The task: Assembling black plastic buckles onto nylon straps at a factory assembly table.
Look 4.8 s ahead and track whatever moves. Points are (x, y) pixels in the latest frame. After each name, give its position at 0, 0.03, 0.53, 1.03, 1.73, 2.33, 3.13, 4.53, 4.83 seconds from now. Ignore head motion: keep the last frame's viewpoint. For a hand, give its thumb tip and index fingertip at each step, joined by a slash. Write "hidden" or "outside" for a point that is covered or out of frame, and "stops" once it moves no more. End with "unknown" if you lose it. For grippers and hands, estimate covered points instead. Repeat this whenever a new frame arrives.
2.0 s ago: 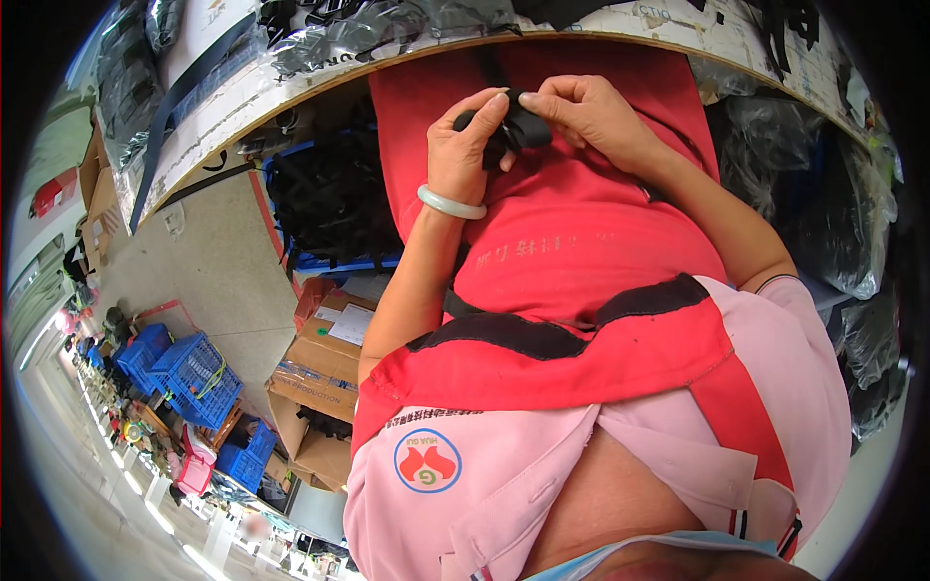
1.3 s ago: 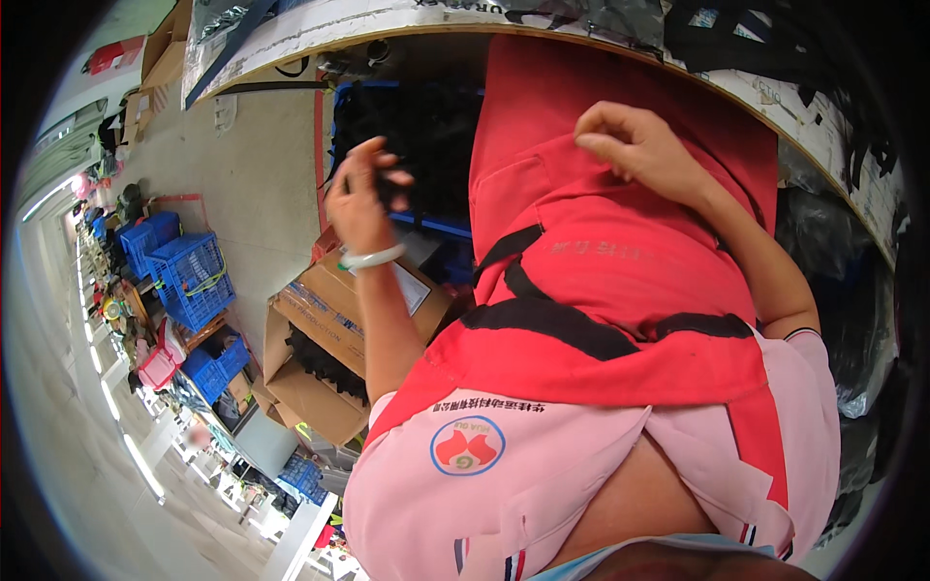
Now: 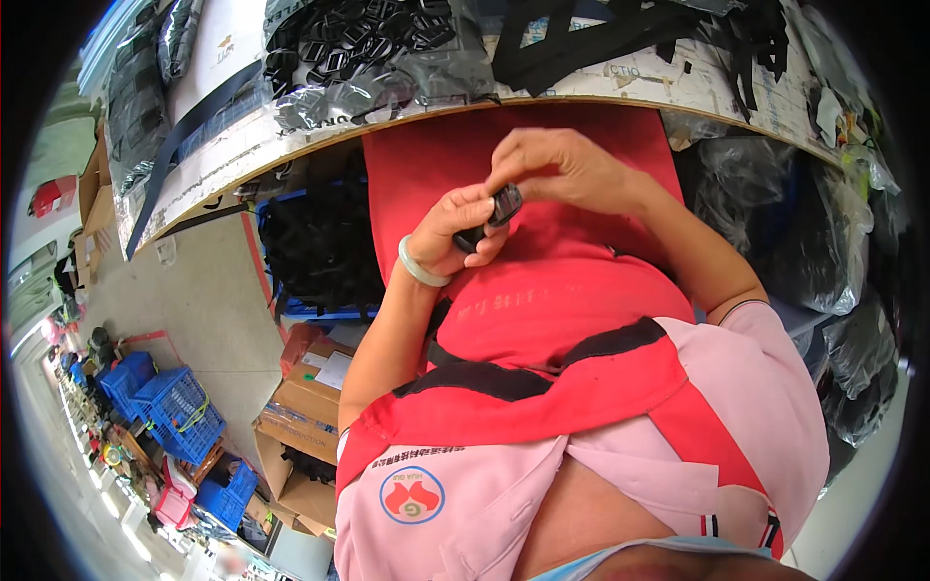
black plastic buckle: (504, 203) (506, 199) (503, 153) (491, 146) (496, 153) (494, 149) (491, 156) (365, 283) hidden
black nylon strap: (589, 52) (589, 52) (550, 79) (570, 201) (552, 212) (527, 192) (505, 180) (430, 218) (381, 217)
black nylon strap: hidden hidden hidden (599, 69) (599, 69) (599, 69) (599, 69) (599, 69) (621, 67)
handful of black buckles: (468, 238) (469, 234) (478, 208) (457, 188) (453, 186) (478, 204) (452, 189) (339, 307) (312, 297)
left hand: (483, 197)/(494, 217) (484, 195)/(493, 217) (494, 166)/(499, 171) (495, 167)/(489, 156) (487, 174)/(487, 166) (485, 154)/(499, 153) (487, 165)/(481, 149) (347, 281)/(357, 267) (294, 274)/(292, 258)
right hand: (518, 192)/(496, 174) (524, 190)/(500, 165) (584, 78)/(574, 61) (519, 142)/(519, 164) (512, 142)/(502, 154) (509, 162)/(498, 154) (510, 162)/(509, 146) (532, 126)/(531, 116) (554, 101)/(546, 79)

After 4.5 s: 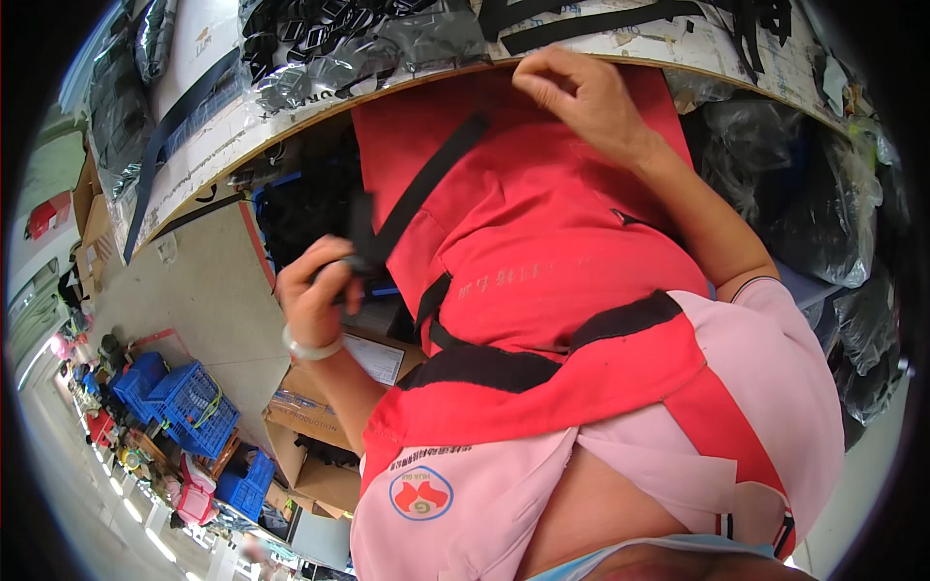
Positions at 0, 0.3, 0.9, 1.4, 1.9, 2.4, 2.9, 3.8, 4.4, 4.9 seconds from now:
black nylon strap: (421, 189) (368, 192) (368, 192) (368, 192) (368, 192) (368, 192) (368, 192) (368, 192) (368, 192) (372, 224)
black plastic buckle: hidden hidden (451, 171) (438, 138) (445, 127) (448, 120) (454, 132) (478, 157) (418, 178) (381, 194)
black nylon strap: (599, 22) (616, 19) (564, 96) (530, 178) (535, 175) (528, 181) (521, 186) (485, 175) (356, 210) (401, 230)
handful of black buckles: (334, 290) (310, 282) (442, 213) (435, 198) (428, 170) (423, 167) (446, 186) (414, 236) (397, 264) (389, 241)
left hand: (340, 263)/(350, 247) (290, 261)/(288, 244) (437, 167)/(460, 144) (433, 148)/(446, 144) (458, 142)/(452, 124) (448, 137)/(436, 118) (445, 139)/(458, 130) (467, 175)/(474, 163) (379, 240)/(392, 211) (383, 201)/(395, 198)
right hand: (525, 85)/(523, 75) (547, 58)/(536, 35) (472, 163)/(454, 146) (475, 136)/(481, 148) (483, 117)/(480, 136) (471, 109)/(460, 118) (472, 136)/(463, 125) (480, 118)/(485, 130) (398, 201)/(393, 199) (454, 274)/(455, 272)

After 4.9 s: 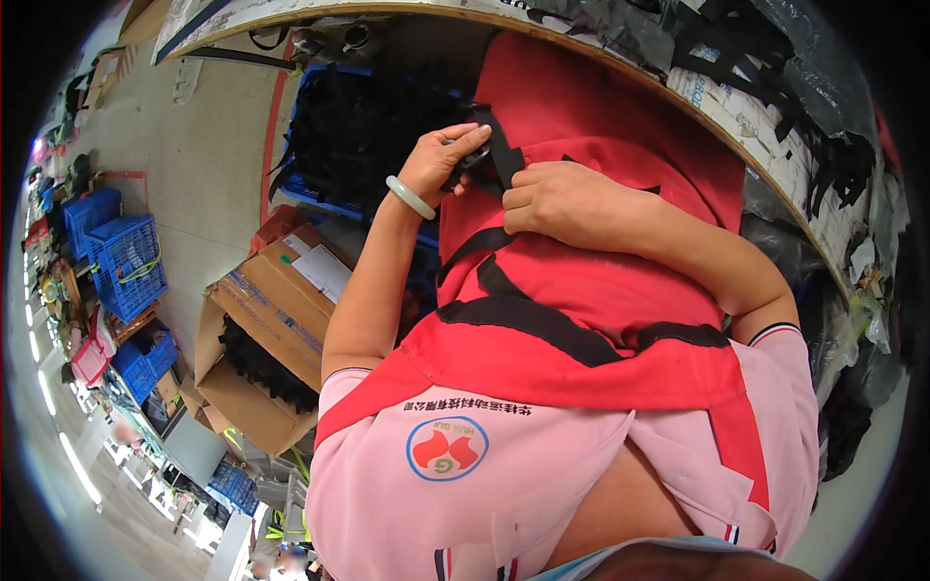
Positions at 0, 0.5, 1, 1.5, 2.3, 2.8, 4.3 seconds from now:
black nylon strap: (506, 133) (488, 163) hidden hidden hidden hidden hidden
black plastic buckle: (482, 122) (417, 102) hidden hidden hidden hidden hidden
black nylon strap: (506, 160) (479, 185) hidden hidden hidden hidden hidden
black plastic buckle: hidden hidden hidden (581, 123) (577, 112) (630, 97) (640, 115)
black nylon strap: hidden hidden hidden hidden (757, 124) (675, 189) (640, 138)
handful of black buckles: (462, 168) (482, 167) (504, 166) (529, 166) (552, 148) (599, 142) (588, 114)
left hand: (484, 128)/(490, 134) (442, 147)/(436, 148) (380, 147)/(399, 138) (538, 108)/(565, 117) (579, 112)/(582, 109) (625, 108)/(630, 108) (626, 119)/(630, 112)
right hand: (529, 228)/(527, 228) (528, 193)/(520, 186) (540, 170)/(530, 162) (597, 115)/(591, 119) (682, 114)/(689, 97) (665, 137)/(656, 146) (659, 114)/(651, 130)

